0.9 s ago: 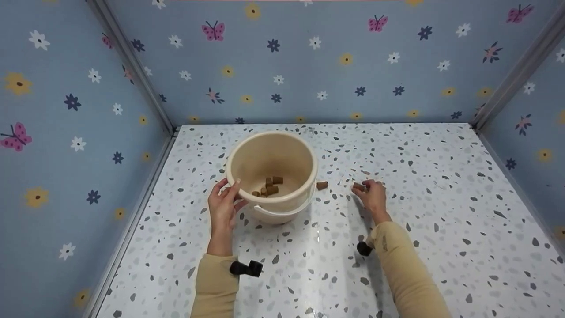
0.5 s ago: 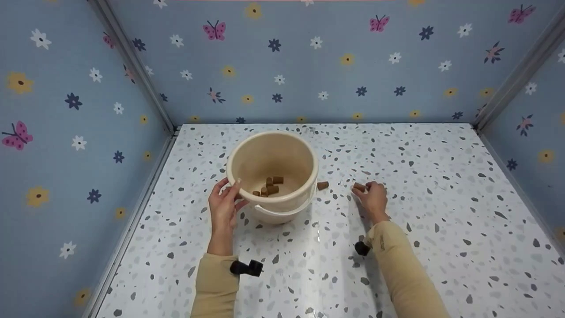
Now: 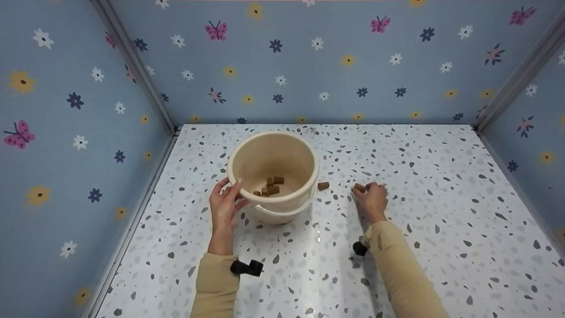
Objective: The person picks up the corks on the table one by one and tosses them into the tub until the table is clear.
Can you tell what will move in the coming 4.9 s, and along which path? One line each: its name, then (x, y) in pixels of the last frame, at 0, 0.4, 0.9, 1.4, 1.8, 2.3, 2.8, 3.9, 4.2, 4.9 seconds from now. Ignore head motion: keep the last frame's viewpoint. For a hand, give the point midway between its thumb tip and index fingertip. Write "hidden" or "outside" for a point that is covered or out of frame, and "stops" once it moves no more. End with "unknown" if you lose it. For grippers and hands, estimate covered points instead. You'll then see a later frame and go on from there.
brown cork: (360, 187) (361, 187) (361, 188) (360, 185) (356, 178) (342, 167) (324, 161) hidden hidden hidden
right hand: (354, 185) (354, 185) (355, 185) (354, 183) (349, 176) (336, 164) (318, 158) (288, 163) (293, 159) (314, 155)

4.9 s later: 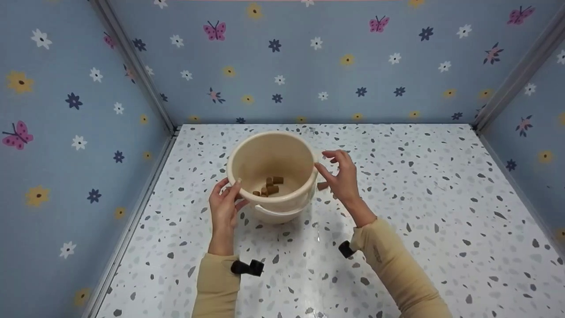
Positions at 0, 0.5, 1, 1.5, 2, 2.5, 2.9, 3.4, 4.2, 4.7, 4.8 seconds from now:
brown cork: (322, 185) (322, 185) (322, 185) (322, 185) (322, 185) (323, 185) (323, 185) (323, 185) (332, 184) (333, 178) (333, 177)
right hand: (313, 155) (326, 159) (322, 166) (318, 174) (317, 180) (315, 182) (316, 183) (315, 183) (323, 182) (324, 175) (325, 174)

